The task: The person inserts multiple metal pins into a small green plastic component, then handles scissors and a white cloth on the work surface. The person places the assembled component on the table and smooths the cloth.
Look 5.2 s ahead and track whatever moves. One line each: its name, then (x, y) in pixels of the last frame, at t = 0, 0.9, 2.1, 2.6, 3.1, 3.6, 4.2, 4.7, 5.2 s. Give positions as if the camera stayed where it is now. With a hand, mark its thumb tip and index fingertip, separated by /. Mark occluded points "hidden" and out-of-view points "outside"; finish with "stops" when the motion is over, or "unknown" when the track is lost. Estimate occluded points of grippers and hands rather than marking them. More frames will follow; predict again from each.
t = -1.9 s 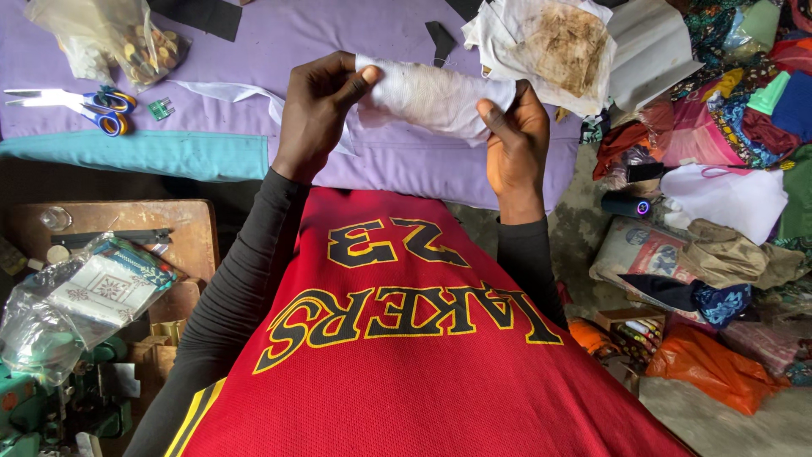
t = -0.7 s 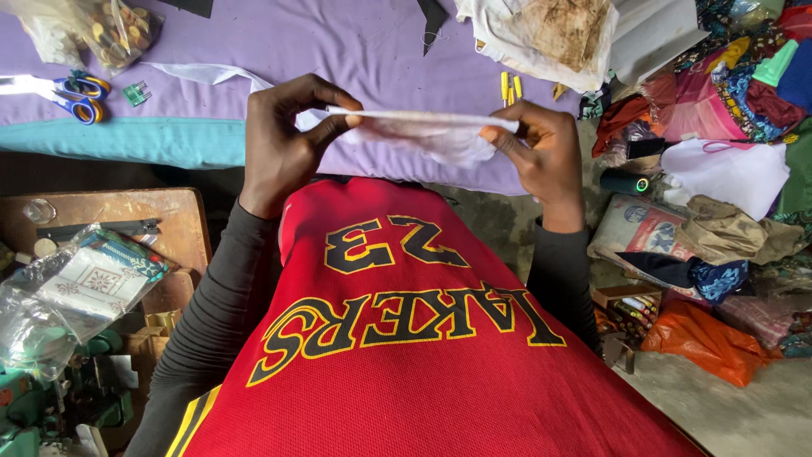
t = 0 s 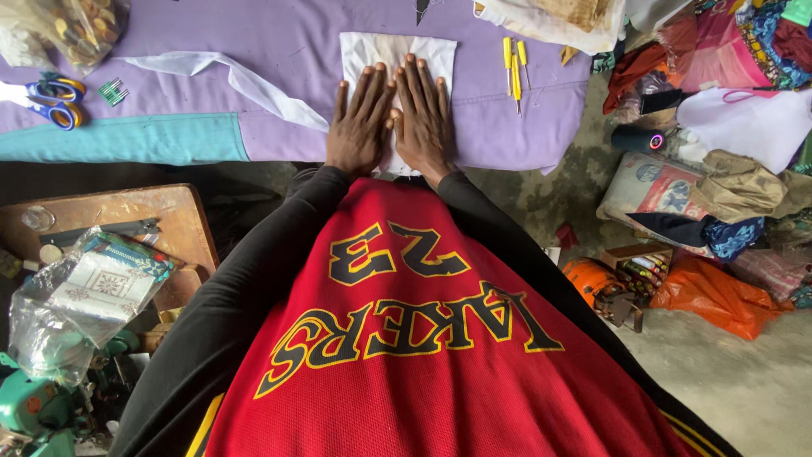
white stained square cloth: (397, 95) (386, 95) (390, 90) (387, 90) (392, 98) (395, 96) (391, 114) stops
left hand: (395, 118)/(388, 72) (383, 83)/(364, 40) (383, 96)/(366, 56) (391, 107)/(369, 63) (383, 80)/(350, 23) (351, 23)/(349, 18) (345, 135)/(345, 126) (362, 128)/(366, 96) (393, 115)/(376, 68)
right hand: (390, 106)/(400, 63) (378, 81)/(414, 39) (392, 82)/(433, 48) (388, 91)/(430, 54) (401, 68)/(440, 30) (436, 32)/(446, 29) (433, 133)/(438, 130) (419, 109)/(426, 90) (383, 120)/(400, 72)

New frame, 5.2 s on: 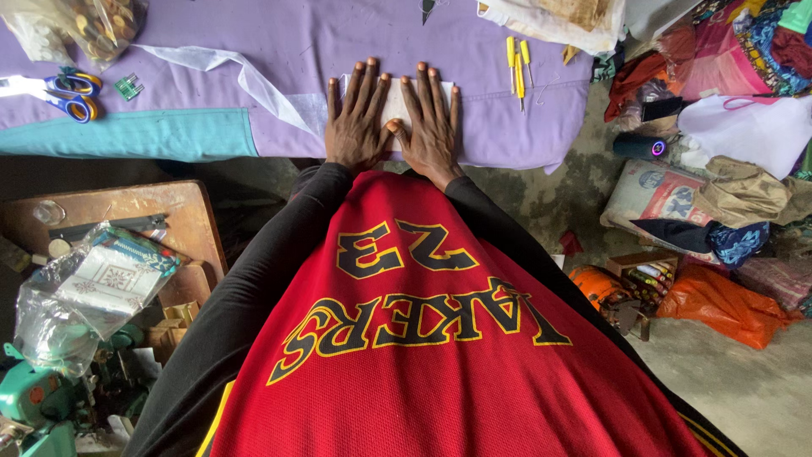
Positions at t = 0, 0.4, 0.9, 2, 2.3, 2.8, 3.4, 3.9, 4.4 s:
white stained square cloth: (396, 112) (395, 115) (398, 118) (404, 116) (404, 122) (399, 122) (411, 135) (422, 135) (541, 11)
left hand: (398, 118)/(382, 70) (382, 108)/(356, 64) (368, 105)/(360, 84) (369, 118)/(366, 115) (369, 121)/(370, 126) (368, 123)/(365, 119) (385, 126)/(381, 112) (386, 131)/(396, 112) (496, 33)/outside
right hand: (388, 121)/(407, 74) (407, 107)/(446, 65) (424, 106)/(441, 93) (435, 123)/(435, 126) (422, 129)/(425, 137) (418, 134)/(426, 102) (429, 106)/(435, 117) (439, 120)/(435, 106) (548, 20)/outside

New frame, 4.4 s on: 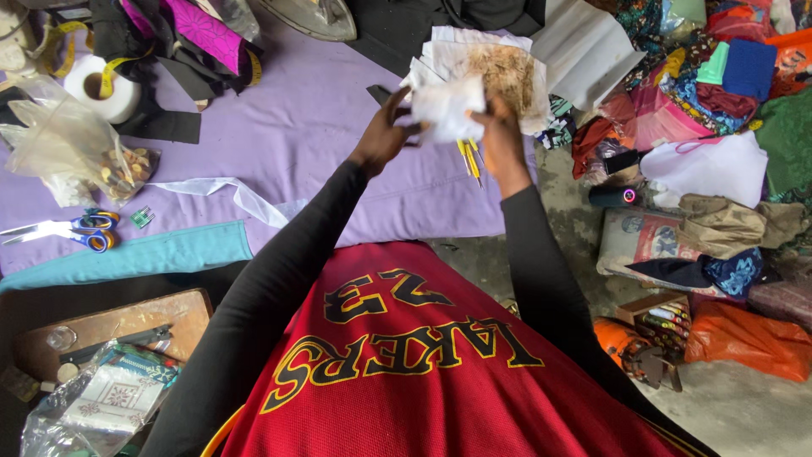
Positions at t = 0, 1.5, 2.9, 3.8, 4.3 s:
sheer white fabric strip: (241, 193) (236, 194) (269, 222) (245, 216) (251, 227)
small black fabric scrap: (379, 95) (373, 108) (326, 190) (298, 189) (301, 161)
left hand: (425, 126)/(412, 85) (278, 216)/(280, 207) (273, 194)/(272, 194) (254, 193)/(261, 190) (271, 204)/(265, 195)
right hand: (465, 110)/(470, 85) (388, 122)/(391, 119) (365, 188)/(353, 177) (331, 197)/(328, 192) (301, 221)/(307, 220)

